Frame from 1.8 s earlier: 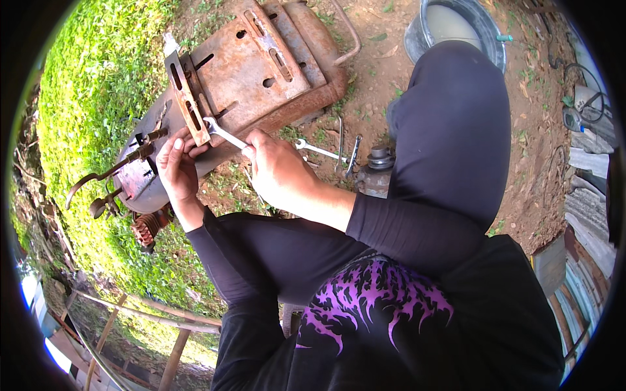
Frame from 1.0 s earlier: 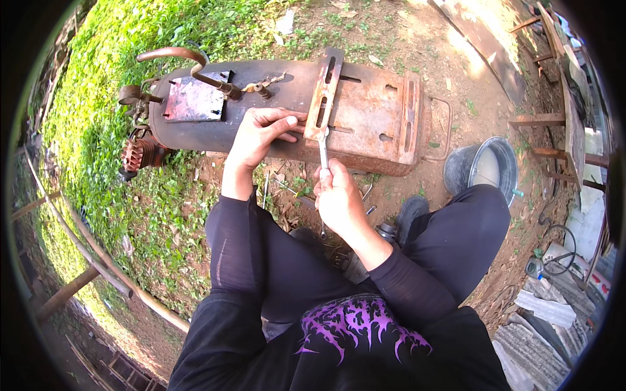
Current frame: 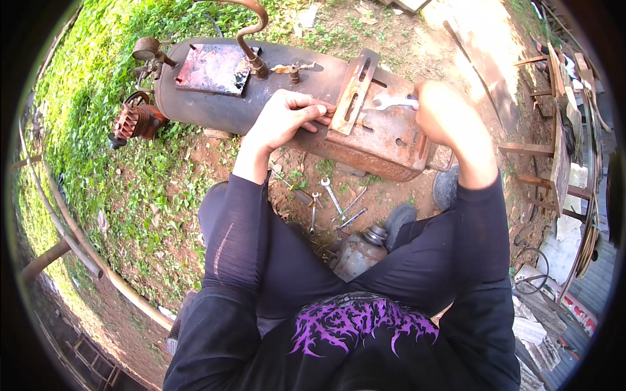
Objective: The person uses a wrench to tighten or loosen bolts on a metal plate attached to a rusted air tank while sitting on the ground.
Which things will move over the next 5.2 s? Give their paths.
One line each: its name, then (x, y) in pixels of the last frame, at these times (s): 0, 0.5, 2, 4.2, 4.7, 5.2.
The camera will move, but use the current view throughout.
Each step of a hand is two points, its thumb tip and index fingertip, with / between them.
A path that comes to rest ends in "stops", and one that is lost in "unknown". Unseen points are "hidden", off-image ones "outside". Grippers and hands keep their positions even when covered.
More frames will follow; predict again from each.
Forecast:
shiny silver wrench: (403, 102) (356, 154) (369, 158) (349, 153) (351, 149) (352, 147)
right hand: (418, 101)/(423, 101) (353, 163)/(353, 165) (374, 176)/(377, 179) (343, 159)/(337, 162) (348, 153)/(339, 162) (349, 151)/(343, 158)

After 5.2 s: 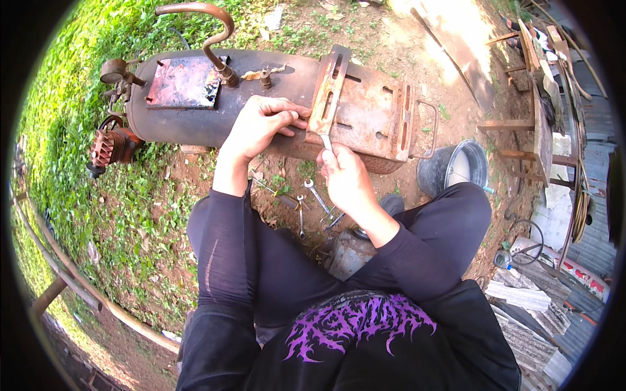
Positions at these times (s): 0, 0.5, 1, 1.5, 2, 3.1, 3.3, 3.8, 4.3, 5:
shiny silver wrench: (329, 148) (325, 151) (333, 144) (344, 104) (340, 155) (339, 116) (336, 103) (367, 130) (339, 139) (370, 80)
right hand: (326, 152)/(321, 160) (324, 158)/(309, 166) (334, 148)/(327, 163) (356, 98)/(359, 97) (340, 166)/(337, 173) (350, 118)/(349, 117) (342, 102)/(339, 97) (384, 149)/(385, 146) (352, 154)/(350, 150) (381, 76)/(379, 71)

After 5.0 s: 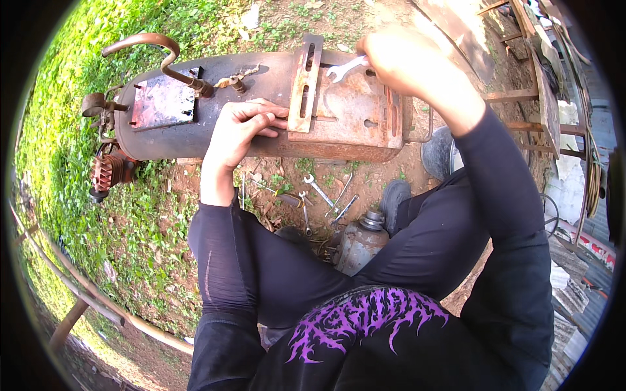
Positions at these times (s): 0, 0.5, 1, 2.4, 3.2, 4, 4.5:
shiny silver wrench: (353, 65) (316, 145) (306, 152) (309, 145) hidden (363, 115) (364, 118)
left hand: (271, 115)/(284, 112) (272, 115)/(286, 112) (251, 109)/(263, 107) (258, 109)/(269, 109) (254, 107)/(263, 106) (253, 148)/(264, 150) (245, 167)/(247, 176)
right hand: (364, 59)/(361, 54) (326, 158)/(331, 159) (316, 179)/(314, 166) (318, 175)/(314, 169) (331, 118)/(324, 104) (385, 118)/(389, 109) (385, 118)/(390, 109)

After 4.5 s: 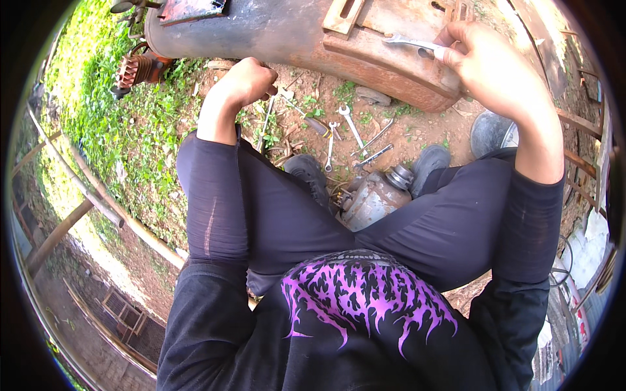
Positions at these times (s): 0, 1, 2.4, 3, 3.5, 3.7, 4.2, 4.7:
shiny silver wrench: (419, 44) (429, 51) (403, 40) (373, 61) (377, 43) (381, 36) (379, 25) outside
left hand: (272, 75)/(273, 86) (330, 36)/(320, 30) (327, 16)/(338, 29) (320, 27)/(325, 44) (324, 28)/(331, 39) (320, 30)/(328, 40) (318, 31)/(327, 39) (318, 27)/(321, 40)
right hand: (444, 50)/(451, 46) (450, 55)/(448, 57) (421, 55)/(425, 53) (383, 75)/(385, 78) (400, 61)/(397, 51) (407, 50)/(399, 41) (410, 27)/(401, 27) outside

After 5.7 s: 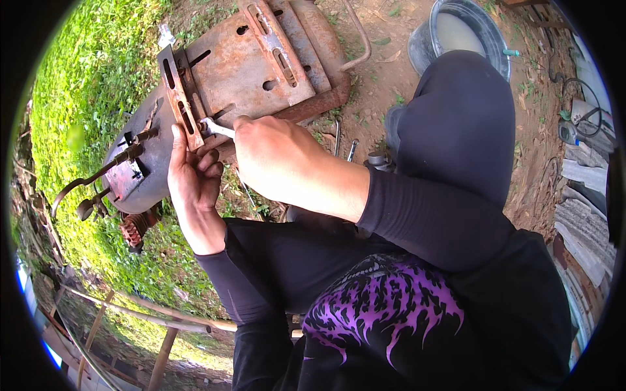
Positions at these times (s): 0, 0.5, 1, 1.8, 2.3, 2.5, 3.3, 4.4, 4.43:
shiny silver wrench: (226, 132) (201, 123) (197, 117) (191, 109) (198, 120) (201, 125) (215, 145) hidden hidden
left hand: (173, 129)/(198, 126) (170, 127)/(192, 126) (173, 126)/(194, 123) (169, 137)/(183, 127) (172, 131)/(187, 121) (171, 132)/(188, 126) (172, 128)/(191, 118) (334, 166)/(321, 159) (332, 165)/(321, 159)
right hand: (250, 149)/(255, 146) (229, 138)/(230, 132) (221, 124)/(231, 109) (192, 88)/(187, 83) (197, 97)/(196, 95) (228, 119)/(233, 107) (224, 165)/(228, 172) (353, 51)/(349, 47) (344, 45)/(342, 42)

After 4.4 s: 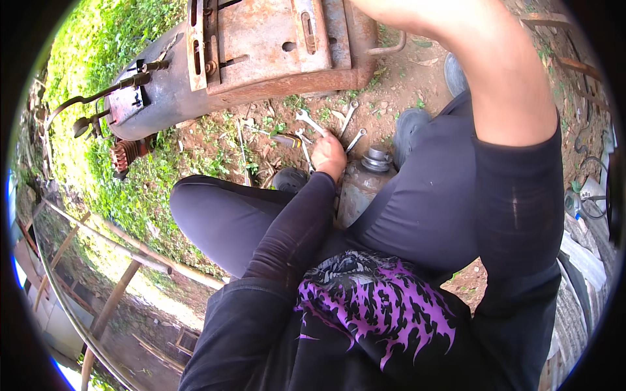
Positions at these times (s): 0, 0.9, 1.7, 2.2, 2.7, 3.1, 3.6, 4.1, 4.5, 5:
shiny silver wrench: hidden hidden outside outside outside (227, 1) (232, 0) (234, 4) (231, 2) (243, 9)
dark rusty wrench: (346, 121) (257, 135) (226, 121) (208, 126) (195, 116) (192, 116) (200, 120) (198, 123) (196, 121) (192, 122)
left hand: (334, 144)/(326, 135) (240, 156)/(238, 153) (230, 110)/(239, 105) (173, 94)/(212, 88) (167, 81)/(193, 85) (184, 78)/(193, 73) (181, 82)/(202, 79) (184, 75)/(200, 90) (182, 75)/(199, 93) (170, 81)/(197, 90)
right hand: (381, 23)/(381, 21) outside/(353, 5) (290, 6)/(294, 6) (288, 6)/(292, 5) outside (257, 7)/outside (262, 11)/(269, 0) (253, 14)/outside (253, 11)/outside (297, 37)/(315, 25)

